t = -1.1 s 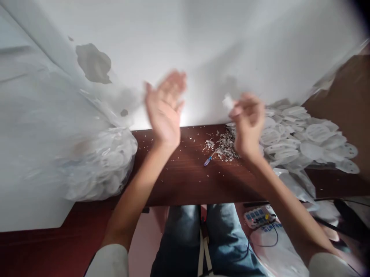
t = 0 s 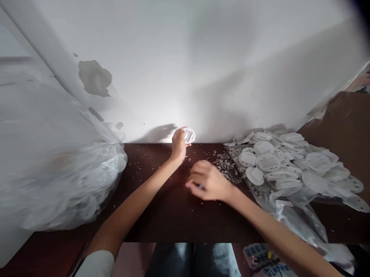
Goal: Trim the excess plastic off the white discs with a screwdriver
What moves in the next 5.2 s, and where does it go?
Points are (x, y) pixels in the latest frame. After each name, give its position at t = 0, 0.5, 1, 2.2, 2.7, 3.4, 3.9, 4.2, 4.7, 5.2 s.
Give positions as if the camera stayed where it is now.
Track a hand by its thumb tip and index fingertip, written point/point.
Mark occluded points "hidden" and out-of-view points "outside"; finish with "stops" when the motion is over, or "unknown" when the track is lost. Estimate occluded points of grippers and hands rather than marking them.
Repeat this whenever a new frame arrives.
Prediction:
white plastic disc: (188, 135) (202, 136) (192, 158) (191, 156) (191, 156) (197, 156) (202, 154) (200, 150) (200, 160) (191, 159)
left hand: (186, 129)/(188, 129) (199, 127)/(204, 129) (185, 150)/(191, 148) (193, 157)/(185, 147) (197, 159)/(188, 151) (196, 160)/(191, 151) (209, 161)/(199, 154) (205, 159)/(200, 147) (203, 168)/(199, 150) (192, 156)/(187, 157)
right hand: (187, 186)/(187, 184) (155, 199)/(147, 178) (203, 158)/(202, 152) (212, 158)/(212, 160) (212, 161)/(211, 160) (213, 160)/(212, 162) (215, 158)/(214, 159) (216, 155)/(215, 155) (209, 154)/(209, 150) (203, 159)/(204, 156)

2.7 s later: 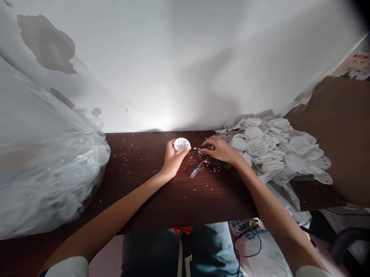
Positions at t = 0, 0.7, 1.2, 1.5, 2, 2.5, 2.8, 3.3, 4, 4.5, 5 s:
white plastic disc: (182, 145) (189, 145) (193, 143) (192, 139) (191, 149) (182, 149) (185, 150) (187, 151) stops
left hand: (189, 147)/(179, 140) (187, 149)/(182, 140) (200, 150)/(190, 142) (196, 147)/(191, 136) (195, 157)/(190, 139) (184, 144)/(178, 146) (188, 149)/(183, 145) (191, 151)/(189, 146) stops
right hand: (203, 149)/(203, 148) (205, 148)/(204, 150) (207, 146)/(206, 147) (208, 143)/(206, 143) (201, 142)/(200, 138) (195, 147)/(195, 144) (192, 149)/(193, 146) (191, 149)/(192, 146) (191, 150)/(191, 147) (191, 150)/(194, 145) (190, 149)/(192, 150)

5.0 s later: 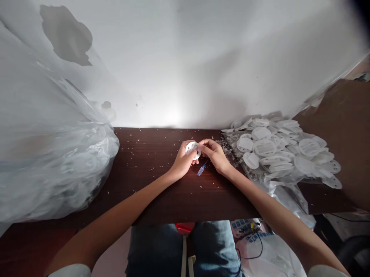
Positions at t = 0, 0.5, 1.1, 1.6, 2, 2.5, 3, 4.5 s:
white plastic disc: (194, 149) (194, 150) (196, 146) (194, 147) (192, 145) (195, 143) (195, 143) (200, 143)
left hand: (199, 148)/(195, 143) (199, 148)/(198, 144) (197, 147)/(196, 147) (197, 147)/(194, 145) (198, 149)/(194, 147) (192, 141)/(197, 146) (193, 142)/(198, 146) (193, 142)/(189, 149)
right hand: (198, 145)/(199, 146) (198, 147)/(200, 147) (200, 146)/(198, 147) (198, 146)/(197, 150) (198, 147)/(197, 149) (201, 145)/(201, 148) (202, 144)/(204, 148) (206, 140)/(209, 142)

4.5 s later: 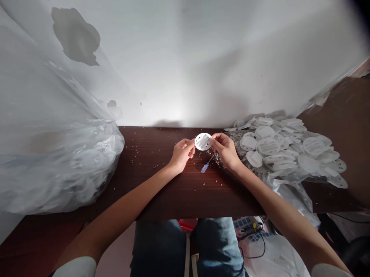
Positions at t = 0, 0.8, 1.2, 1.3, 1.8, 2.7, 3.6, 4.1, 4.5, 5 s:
white plastic disc: (203, 141) (198, 142) (189, 139) (190, 139) (195, 142) (212, 156) stops
small blue-handled screwdriver: (207, 165) (207, 165) (207, 165) (206, 164) (218, 133) (237, 141) (240, 140) (242, 143) (241, 143) (244, 145)
left hand: (197, 139)/(193, 147) (190, 137)/(198, 137) (183, 134)/(188, 135) (185, 134)/(189, 136) (191, 137)/(196, 138) (209, 149)/(214, 151) stops
right hand: (209, 138)/(212, 140) (204, 143)/(205, 143) (207, 171)/(201, 164) (206, 172)/(201, 166) (220, 136)/(217, 131) (249, 126)/(232, 143) (253, 128)/(233, 140) (259, 129)/(238, 145) (255, 130)/(240, 148) (253, 131)/(237, 149)

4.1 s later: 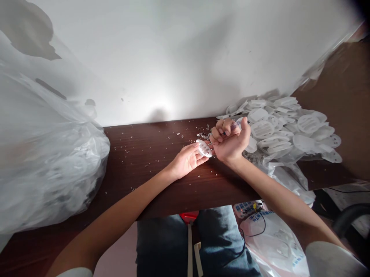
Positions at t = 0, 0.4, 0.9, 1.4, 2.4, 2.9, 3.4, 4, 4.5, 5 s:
left hand: (199, 142)/(207, 143) (199, 143)/(208, 143) (199, 143)/(206, 143) (200, 145)/(207, 142) (201, 149)/(207, 142) stops

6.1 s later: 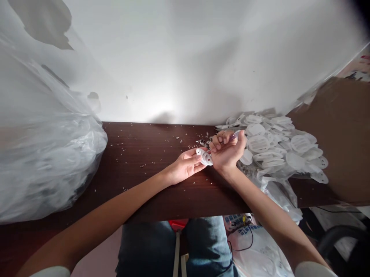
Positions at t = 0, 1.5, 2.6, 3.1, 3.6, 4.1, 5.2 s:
white plastic disc: (204, 156) (204, 157) (207, 158) (193, 141) (186, 136) (184, 136) (179, 133)
small blue-handled screwdriver: (230, 141) (230, 140) (239, 132) (205, 137) (200, 140) (196, 144) (217, 132)
left hand: (201, 156)/(207, 151) (201, 156)/(206, 149) (206, 161)/(206, 149) (196, 152)/(195, 137) (192, 143)/(190, 138) (190, 141)/(189, 139) (188, 138)/(184, 134)
right hand: (244, 128)/(229, 144) (244, 127)/(229, 142) (254, 121)/(236, 135) (197, 141)/(200, 135) (198, 140)/(199, 141) (195, 145)/(194, 145) (213, 131)/(212, 133)

